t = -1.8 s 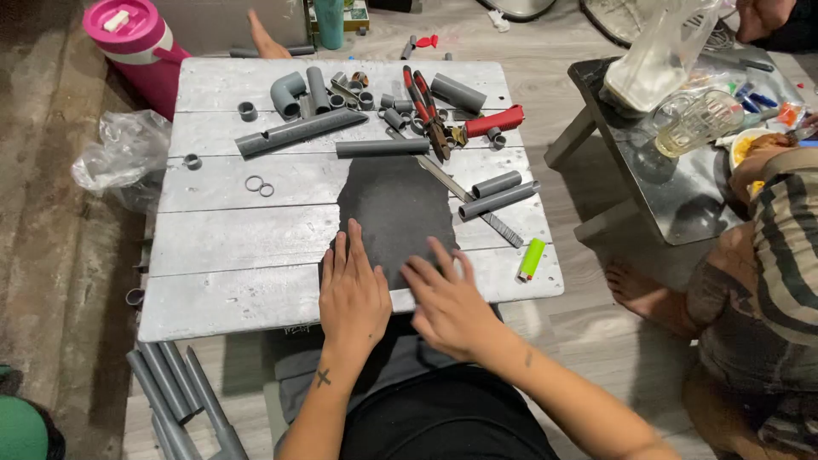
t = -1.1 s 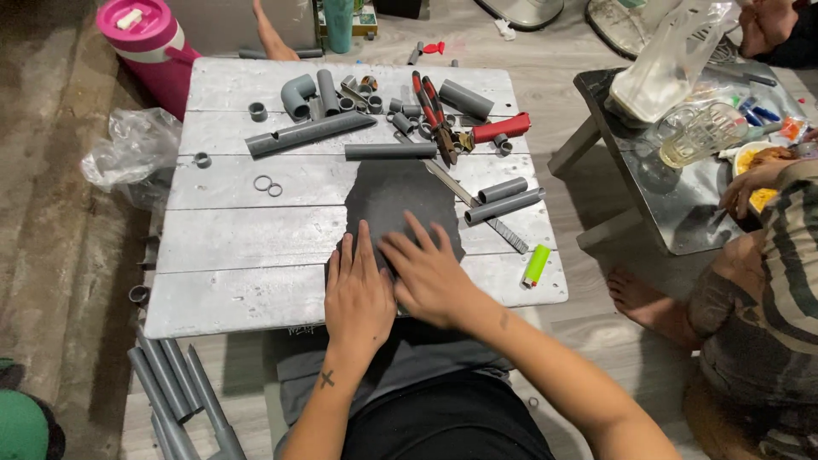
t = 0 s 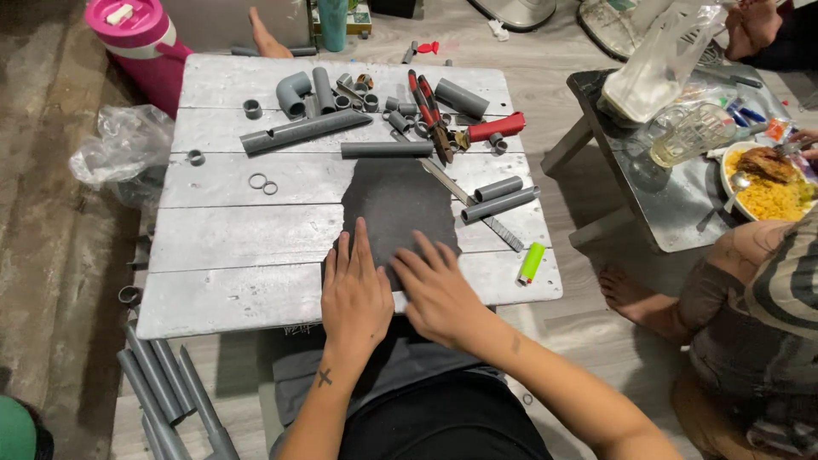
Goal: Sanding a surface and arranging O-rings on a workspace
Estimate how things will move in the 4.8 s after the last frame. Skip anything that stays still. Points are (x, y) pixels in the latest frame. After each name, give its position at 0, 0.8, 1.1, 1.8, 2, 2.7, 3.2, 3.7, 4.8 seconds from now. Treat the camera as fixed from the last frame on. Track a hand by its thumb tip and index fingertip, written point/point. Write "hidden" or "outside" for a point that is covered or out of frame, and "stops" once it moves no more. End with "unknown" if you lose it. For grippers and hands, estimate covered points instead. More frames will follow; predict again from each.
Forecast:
right hand: (411, 303)/(391, 262) (409, 244)/(403, 209) (410, 297)/(394, 258) (410, 245)/(395, 210) (433, 285)/(415, 250) (400, 267)/(376, 233) (423, 260)/(411, 253) (420, 264)/(411, 269) (393, 257)/(401, 254)

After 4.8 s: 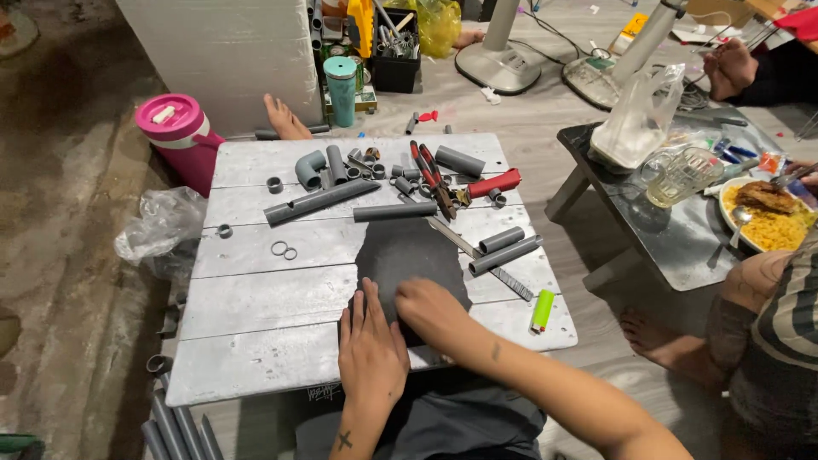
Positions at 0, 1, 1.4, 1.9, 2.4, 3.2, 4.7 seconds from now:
left hand: (394, 324)/(366, 283) (391, 327)/(367, 283) (392, 326)/(369, 285) (394, 327)/(373, 283) (384, 348)/(371, 284) (394, 326)/(372, 284) (393, 327)/(370, 284)
right hand: (405, 316)/(412, 312) (432, 285)/(430, 287) (398, 250)/(398, 250) (415, 294)/(414, 296) (407, 333)/(408, 332) (413, 253)/(414, 257) (422, 335)/(422, 334)

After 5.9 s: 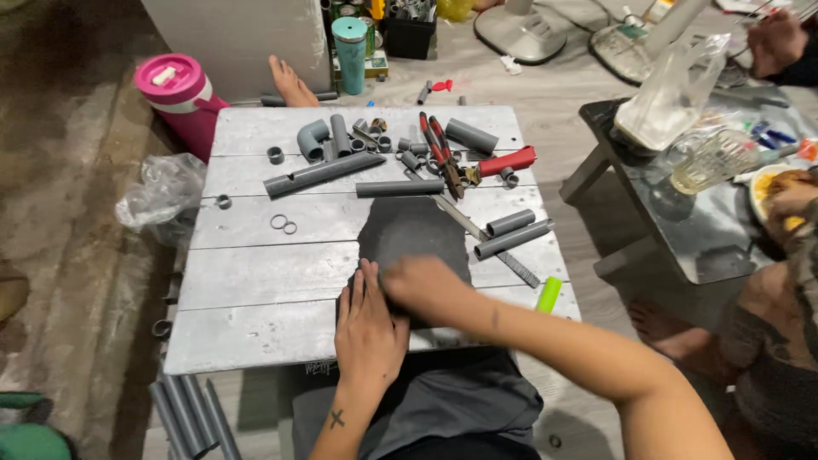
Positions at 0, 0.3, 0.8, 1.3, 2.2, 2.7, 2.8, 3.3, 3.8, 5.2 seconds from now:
right hand: (397, 288)/(399, 288) (451, 261)/(444, 263) (414, 242)/(414, 246) (409, 246)/(406, 249) (420, 313)/(418, 321) (433, 297)/(428, 296) (419, 306)/(414, 305) (419, 294)/(418, 295) (416, 297)/(415, 305) (440, 270)/(439, 274)

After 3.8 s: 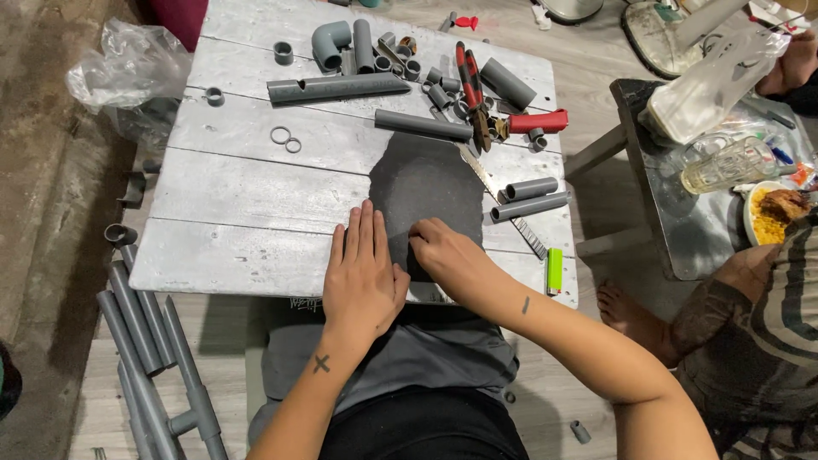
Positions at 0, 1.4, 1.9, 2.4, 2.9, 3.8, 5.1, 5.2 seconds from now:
thin gray PVC ring: hidden hidden hidden (428, 247) (424, 242) (443, 309) (437, 258) (427, 248)
left hand: (394, 265)/(378, 211) (395, 264)/(383, 213) (394, 265)/(383, 213) (397, 267)/(387, 216) (406, 259)/(412, 238) (432, 303)/(438, 302) (393, 261)/(403, 262) (366, 243)/(360, 270)
right hand: (429, 245)/(425, 253) (455, 221)/(453, 225) (447, 203)/(447, 207) (448, 249)/(443, 246) (426, 245)/(434, 246) (475, 302)/(451, 306) (443, 257)/(439, 261) (429, 252)/(426, 248)

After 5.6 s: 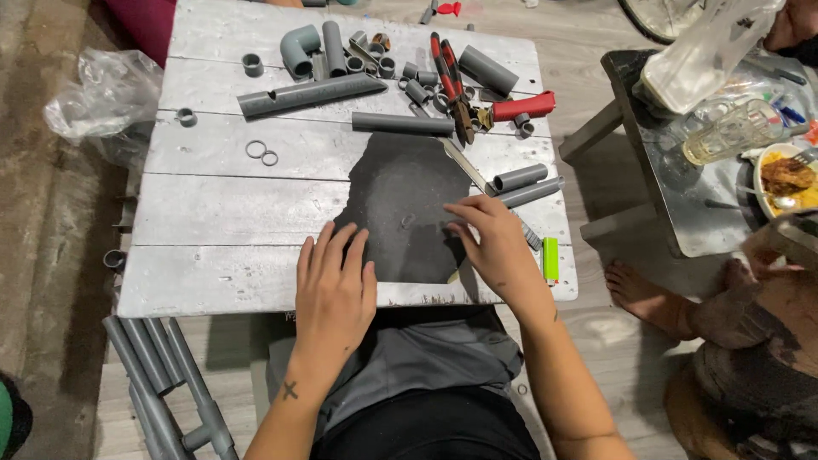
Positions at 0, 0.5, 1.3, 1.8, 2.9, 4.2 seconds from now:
thin gray PVC ring: (406, 222) (406, 222) (391, 233) (401, 239) hidden hidden
left hand: (368, 263)/(365, 235) (384, 264)/(362, 226) (384, 264)/(357, 225) (384, 265)/(356, 224) (352, 262)/(348, 224) (355, 264)/(352, 227)
right hand: (452, 225)/(445, 210) (419, 237)/(413, 221) (403, 236)/(390, 235) (415, 252)/(401, 249) (390, 280)/(386, 281) (433, 219)/(431, 226)

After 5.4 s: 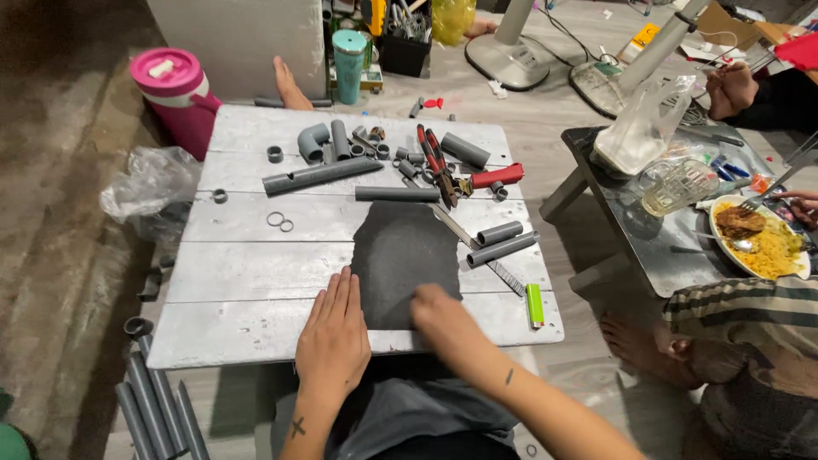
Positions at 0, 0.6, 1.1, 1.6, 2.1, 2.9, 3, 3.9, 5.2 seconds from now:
right hand: (425, 318)/(423, 317) (391, 318)/(382, 316) (380, 283)/(375, 285) (397, 258)/(393, 261) (402, 260)/(393, 263) (402, 329)/(404, 330) (386, 297)/(384, 293) (443, 314)/(434, 316) (403, 267)/(399, 269)

